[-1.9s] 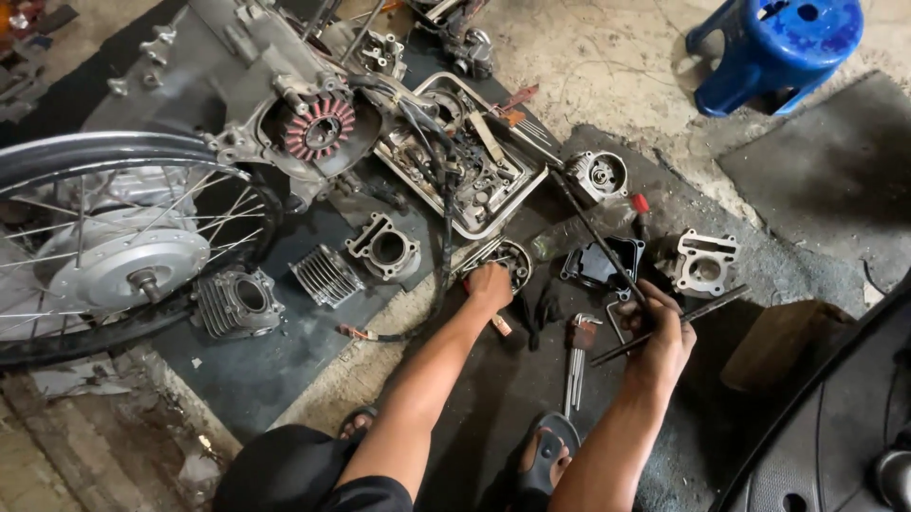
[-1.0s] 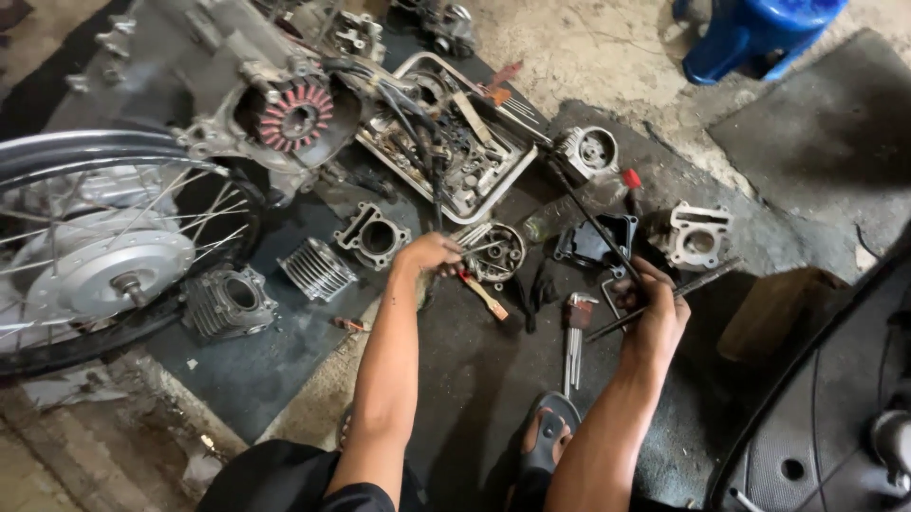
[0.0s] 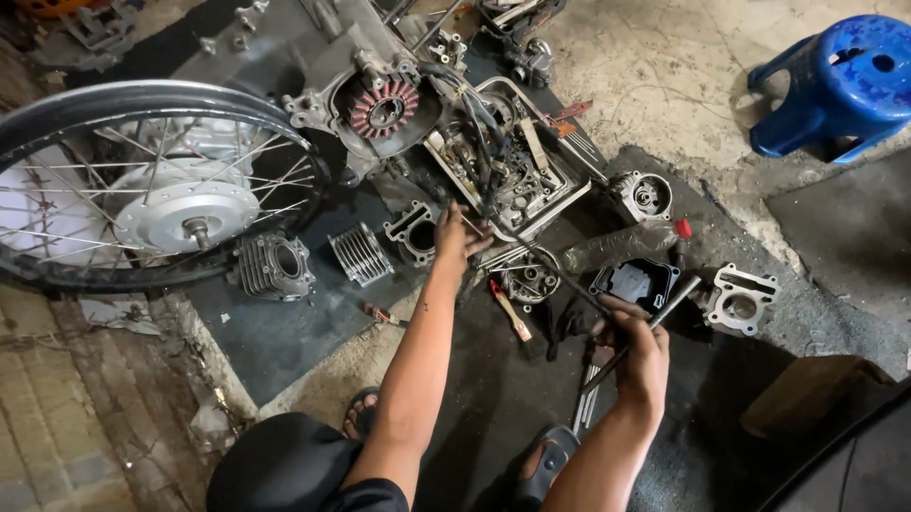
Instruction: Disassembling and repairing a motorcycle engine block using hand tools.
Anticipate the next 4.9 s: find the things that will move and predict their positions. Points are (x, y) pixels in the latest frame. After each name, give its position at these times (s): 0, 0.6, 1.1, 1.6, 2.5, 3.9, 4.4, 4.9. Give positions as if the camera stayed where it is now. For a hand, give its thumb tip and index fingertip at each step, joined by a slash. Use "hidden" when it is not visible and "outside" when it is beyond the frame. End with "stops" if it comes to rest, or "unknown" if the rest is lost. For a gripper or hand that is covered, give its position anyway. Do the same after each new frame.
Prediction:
black T-handle socket wrench: (561, 276) (558, 276) (555, 279) (546, 275) (455, 265) (569, 286) (610, 284) (596, 278)
long silver bolt: (470, 226) (452, 201) hidden hidden (352, 153) hidden hidden hidden
left hand: (448, 203)/(462, 209) (461, 204)/(451, 192) (466, 202)/(463, 185) (467, 192)/(474, 186) (368, 170)/(367, 156) (471, 216)/(471, 211) (514, 287)/(515, 287) (512, 287)/(508, 286)
right hand: (622, 317)/(609, 299) (627, 321)/(612, 304) (624, 328)/(604, 309) (605, 329)/(595, 307) (506, 325)/(494, 299) (643, 337)/(629, 322) (669, 335)/(659, 321) (665, 338)/(649, 320)

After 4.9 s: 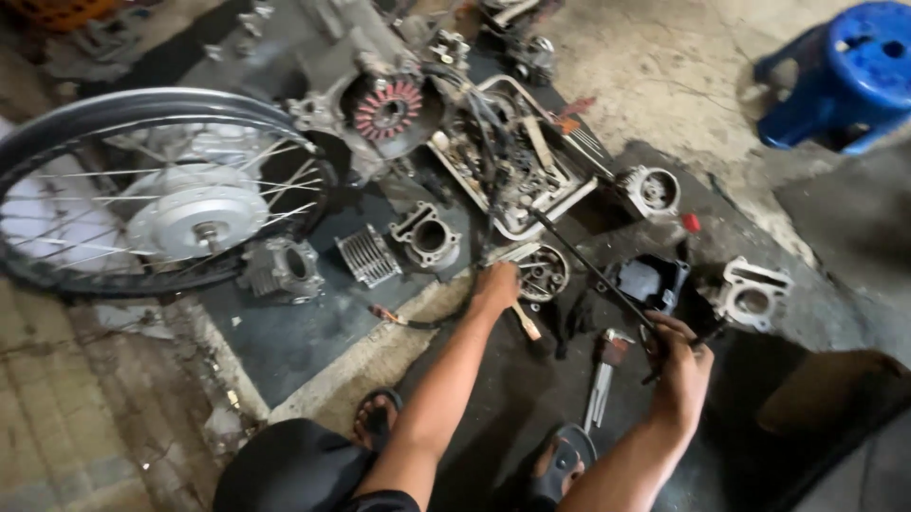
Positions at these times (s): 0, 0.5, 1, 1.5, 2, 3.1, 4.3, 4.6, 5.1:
black T-handle socket wrench: (598, 276) (583, 282) (592, 293) (541, 283) (547, 280) (592, 288) (571, 287) (558, 289) (559, 288)
left hand: (514, 286)/(510, 284) (512, 290)/(505, 291) (501, 234)/(507, 232) (450, 207)/(456, 202) (464, 206)/(470, 198) (498, 268)/(494, 255) (473, 228)/(476, 226) (465, 218)/(471, 211) (464, 216)/(468, 204)
right hand: (668, 336)/(652, 318) (652, 335)/(635, 315) (655, 343)/(641, 326) (614, 336)/(601, 318) (617, 336)/(602, 318) (650, 340)/(640, 326) (643, 337)/(626, 321) (630, 337)/(614, 321) (632, 337)/(616, 320)

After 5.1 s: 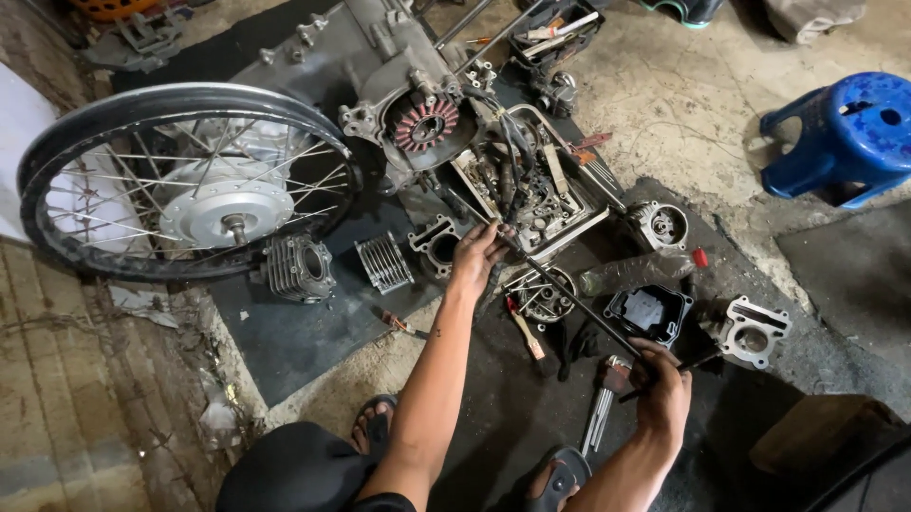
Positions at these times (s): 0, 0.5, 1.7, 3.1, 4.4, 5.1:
black T-handle socket wrench: (581, 306) (564, 296) (513, 294) (433, 260) (452, 272) (458, 264)
long silver bolt: (475, 215) (446, 181) (399, 159) hidden hidden hidden
left hand: (492, 229)/(496, 219) (480, 208)/(481, 198) (425, 188)/(429, 176) (388, 163)/(383, 147) (438, 202)/(440, 224) (439, 190)/(437, 214)
right hand: (651, 359)/(636, 342) (628, 352)/(616, 334) (554, 361)/(543, 322) (443, 327)/(440, 285) (464, 367)/(448, 356) (502, 351)/(518, 292)

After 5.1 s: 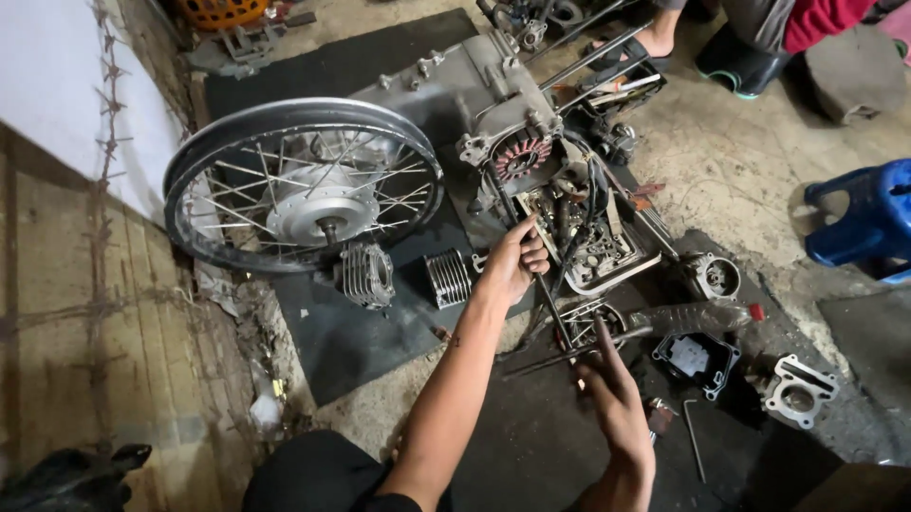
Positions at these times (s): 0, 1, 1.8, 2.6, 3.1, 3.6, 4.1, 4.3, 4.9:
left hand: (532, 217)/(528, 239) (533, 202)/(536, 209) (553, 238)/(542, 263) (548, 226)/(535, 243) (535, 213)/(525, 230) (534, 209)/(522, 225) stops
right hand: (582, 375)/(599, 320) (549, 401)/(535, 391) (549, 372)/(533, 362) (575, 381)/(564, 376) (547, 389)/(539, 395) (598, 372)/(614, 316) (574, 377)/(585, 328) (568, 365)/(585, 324) (554, 331)/(565, 355)

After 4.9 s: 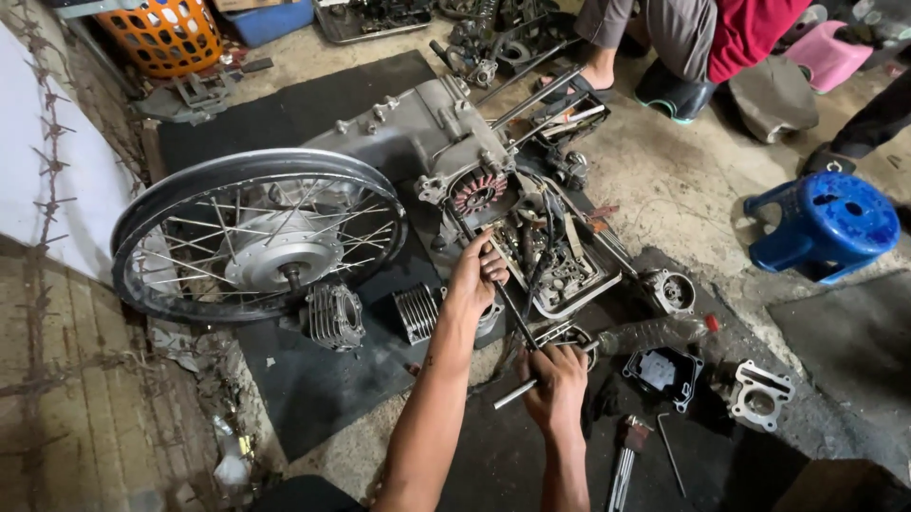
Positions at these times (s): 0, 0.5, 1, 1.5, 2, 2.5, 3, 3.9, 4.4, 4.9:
black T-handle socket wrench: (508, 302) (507, 303) (509, 306) (517, 317) (636, 350) (683, 357) (680, 350) (645, 339) (652, 333) (639, 328)
long silver bolt: hidden hidden hidden hidden hidden hidden hidden (595, 190) (618, 174) (595, 179)
left hand: (487, 232)/(482, 247) (489, 236)/(487, 249) (489, 233)/(488, 248) (493, 240)/(491, 256) (607, 268)/(626, 302) (555, 347)/(547, 332) (541, 329)/(542, 332) (602, 206)/(604, 207) (631, 211)/(630, 214) (617, 212)/(621, 206)
right hand: (521, 354)/(533, 377) (525, 350)/(534, 380) (528, 349)/(527, 378) (535, 366)/(526, 377) (667, 396)/(656, 374) (702, 421)/(696, 399) (697, 416)/(691, 398) (679, 420)/(667, 400) (679, 419)/(665, 397) (663, 411)/(659, 391)

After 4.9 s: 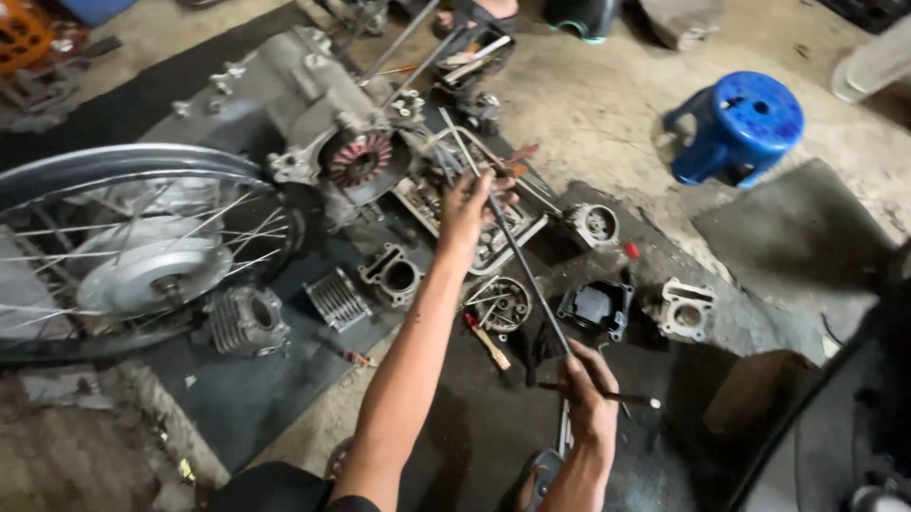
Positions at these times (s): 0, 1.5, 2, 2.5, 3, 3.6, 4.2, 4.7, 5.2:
black T-handle socket wrench: (535, 290) (491, 295) (476, 282) (453, 249) (449, 235) (465, 258) stops
long silver bolt: (460, 142) (384, 160) (380, 153) (370, 135) hidden hidden hidden hidden hidden
left hand: (488, 174)/(495, 166) (416, 194)/(427, 181) (400, 178)/(413, 162) (385, 160)/(392, 151) (476, 228)/(491, 236) (453, 221)/(462, 241) (451, 216)/(457, 234) (444, 207)/(451, 223) (442, 201)/(445, 220)
right hand: (573, 366)/(569, 346) (542, 364)/(539, 343) (521, 357)/(520, 335) (474, 297)/(474, 274) (499, 280)/(488, 268) (514, 335)/(512, 327) (487, 367)/(477, 362) (523, 349)/(532, 293) (516, 354)/(510, 336)

